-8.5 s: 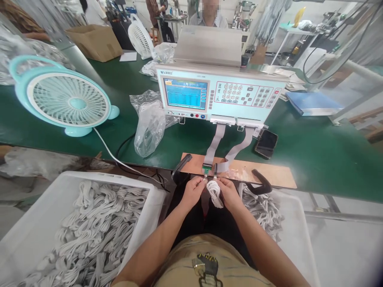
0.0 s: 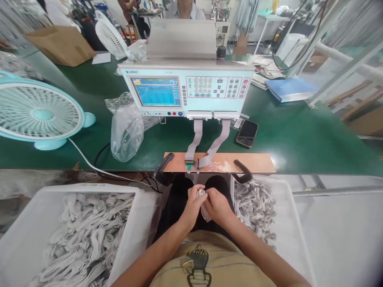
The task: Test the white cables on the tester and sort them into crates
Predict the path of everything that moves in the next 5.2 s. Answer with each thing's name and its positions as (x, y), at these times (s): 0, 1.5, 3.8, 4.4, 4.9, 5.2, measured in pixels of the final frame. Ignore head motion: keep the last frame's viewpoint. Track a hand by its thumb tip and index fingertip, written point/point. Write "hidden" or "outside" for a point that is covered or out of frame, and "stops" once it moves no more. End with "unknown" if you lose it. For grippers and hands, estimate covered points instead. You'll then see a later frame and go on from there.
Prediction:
coiled white cable: (204, 206) (196, 188) (190, 187) (197, 195) hidden hidden
coiled white cable: hidden hidden hidden (184, 211) (194, 208) (190, 211)
right hand: (205, 198)/(204, 199) (195, 175)/(196, 179) (194, 174)/(192, 178) (196, 180)/(199, 187) (216, 200)/(214, 199) (195, 199)/(192, 206)

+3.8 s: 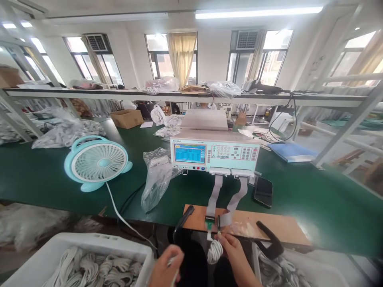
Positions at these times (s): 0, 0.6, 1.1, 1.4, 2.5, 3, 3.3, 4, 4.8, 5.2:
coiled white cable: (214, 251) (223, 266) hidden hidden hidden hidden hidden hidden hidden hidden
coiled white cable: hidden outside outside outside outside (220, 256) (219, 254) (220, 254) (217, 255) (216, 255)
right hand: (218, 233)/(215, 240) (221, 241)/(224, 253) (246, 279)/(242, 278) (221, 271)/(218, 284) (217, 283)/outside (221, 241)/(220, 248) (220, 237)/(218, 242) (219, 234)/(218, 238) (217, 236)/(216, 236) (216, 236)/(215, 237)

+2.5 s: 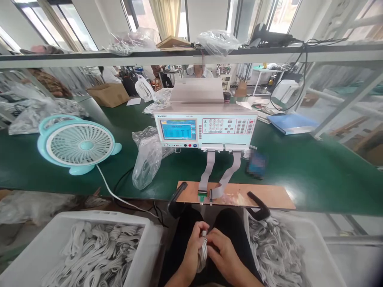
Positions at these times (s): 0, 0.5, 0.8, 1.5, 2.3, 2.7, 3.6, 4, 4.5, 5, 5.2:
coiled white cable: (202, 250) (210, 225) (210, 223) (210, 223) (208, 223) (207, 224) (210, 225) (233, 248) hidden hidden hidden
coiled white cable: hidden hidden hidden hidden hidden hidden (195, 236) (201, 246) (210, 245) (213, 230) (212, 227)
left hand: (204, 238)/(207, 231) (207, 218)/(207, 216) (204, 215)/(206, 213) (203, 208)/(205, 217) (115, 232)/(122, 229) (110, 267)/(114, 255) (201, 208)/(204, 211) (203, 225)/(207, 222) (211, 240)/(215, 225) (207, 235)/(213, 220) (206, 221)/(207, 220)
right hand: (206, 246)/(204, 251) (212, 213)/(211, 218) (211, 209)/(209, 214) (210, 207)/(209, 210) (208, 208)/(208, 208) (207, 209)/(207, 209) (210, 207)/(208, 210) (226, 228)/(230, 236) (212, 235)/(211, 242) (211, 212)/(210, 218) (211, 210)/(210, 214)

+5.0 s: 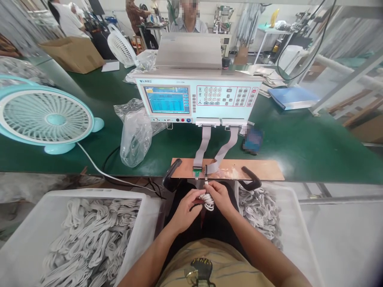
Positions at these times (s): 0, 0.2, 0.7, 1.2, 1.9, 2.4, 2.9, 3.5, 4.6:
coiled white cable: (208, 201) (207, 198) (205, 198) (203, 195) (203, 193) (201, 196) (200, 196) (206, 198) hidden
coiled white cable: hidden hidden hidden hidden hidden hidden (113, 223) (201, 215) (204, 212)
left hand: (203, 205)/(208, 193) (201, 193)/(202, 193) (197, 195)/(201, 190) (197, 184)/(198, 190) (184, 187)/(189, 192) (122, 242)/(118, 239) (102, 216)/(102, 212) (201, 181)/(201, 189) (199, 205)/(202, 205)
right hand: (206, 186)/(205, 190) (206, 184)/(205, 188) (205, 181)/(204, 184) (205, 181)/(204, 184) (204, 183)/(204, 183) (202, 183)/(203, 182) (203, 181)/(202, 183) (206, 180)/(205, 186) (210, 214)/(207, 214)

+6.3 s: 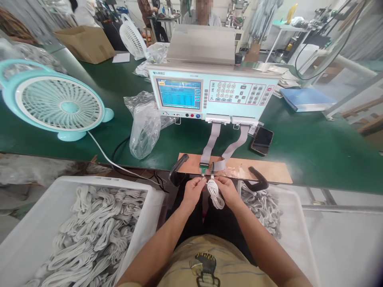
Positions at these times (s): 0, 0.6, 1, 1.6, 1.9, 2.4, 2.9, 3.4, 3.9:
coiled white cable: (215, 194) (210, 195) (210, 194) (212, 195) (211, 194) (213, 207) hidden hidden hidden
coiled white cable: hidden hidden hidden (99, 236) (152, 206) (199, 191) (214, 209) (208, 200) (210, 195)
left hand: (205, 179)/(208, 185) (205, 178)/(208, 182) (138, 192)/(145, 192) (107, 231)/(99, 226) (162, 200)/(161, 198) (209, 187)/(208, 190) (218, 207)/(217, 192) (213, 200)/(214, 196) (206, 191)/(208, 187)
right hand: (212, 179)/(211, 184) (211, 180)/(210, 182) (210, 180)/(210, 178) (208, 180)/(209, 178) (210, 178)/(208, 180) (214, 186)/(216, 193) (224, 203)/(221, 203) (214, 193)/(212, 195) (212, 182)/(211, 185)

